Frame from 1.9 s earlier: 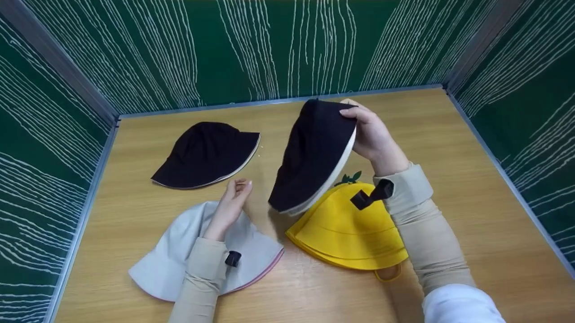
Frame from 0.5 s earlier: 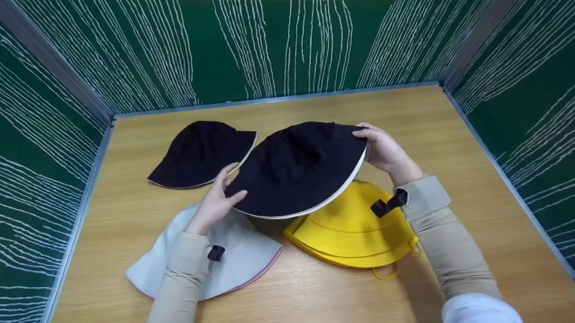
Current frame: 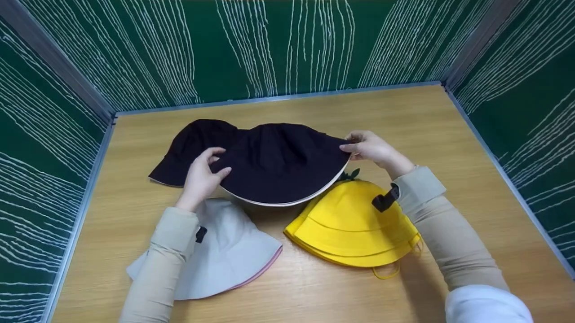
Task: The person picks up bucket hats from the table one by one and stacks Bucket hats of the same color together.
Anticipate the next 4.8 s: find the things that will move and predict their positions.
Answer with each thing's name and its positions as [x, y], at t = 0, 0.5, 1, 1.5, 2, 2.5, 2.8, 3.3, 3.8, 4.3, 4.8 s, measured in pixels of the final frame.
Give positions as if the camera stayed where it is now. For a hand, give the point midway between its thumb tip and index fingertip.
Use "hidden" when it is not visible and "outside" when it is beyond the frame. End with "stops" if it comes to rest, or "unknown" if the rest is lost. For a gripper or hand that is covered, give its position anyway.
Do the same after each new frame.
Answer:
left hand: [239, 158] [239, 154] [239, 160] [236, 160] [233, 160] [232, 163] [231, 161] [225, 163] [239, 173] [257, 196] [232, 189]
right hand: [352, 144] [348, 149] [347, 154] [345, 158] [345, 161] [347, 163] [346, 160] [340, 155] [333, 168] [341, 195] [342, 207]

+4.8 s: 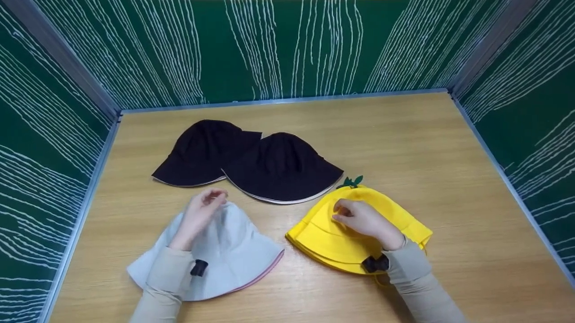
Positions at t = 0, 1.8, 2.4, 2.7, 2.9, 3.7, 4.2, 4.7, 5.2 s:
black bucket hat with cream lining: [206, 153] [206, 153] [204, 148] [200, 149] [193, 149] [169, 143] [219, 158] [250, 175] [272, 189]
left hand: [236, 192] [166, 167] [188, 165] [187, 159] [181, 153] [168, 136] [212, 151] [242, 165] [238, 180]
right hand: [345, 213] [344, 215] [344, 215] [344, 215] [343, 215] [340, 203] [332, 167] [309, 181] [318, 185]

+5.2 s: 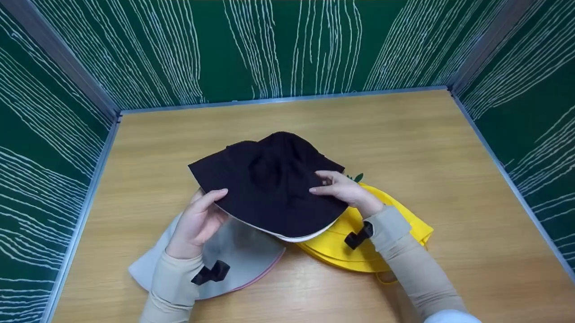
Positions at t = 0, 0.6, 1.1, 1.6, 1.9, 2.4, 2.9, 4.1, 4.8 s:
black bucket hat with cream lining: [272, 188] [281, 190] [285, 193] [285, 186] [276, 181] [272, 182] [272, 155] [280, 163] [281, 161]
left hand: [238, 179] [222, 182] [248, 193] [243, 186] [236, 180] [227, 175] [228, 155] [242, 155] [240, 155]
right hand: [318, 184] [331, 181] [333, 191] [342, 188] [342, 186] [340, 189] [340, 162] stops

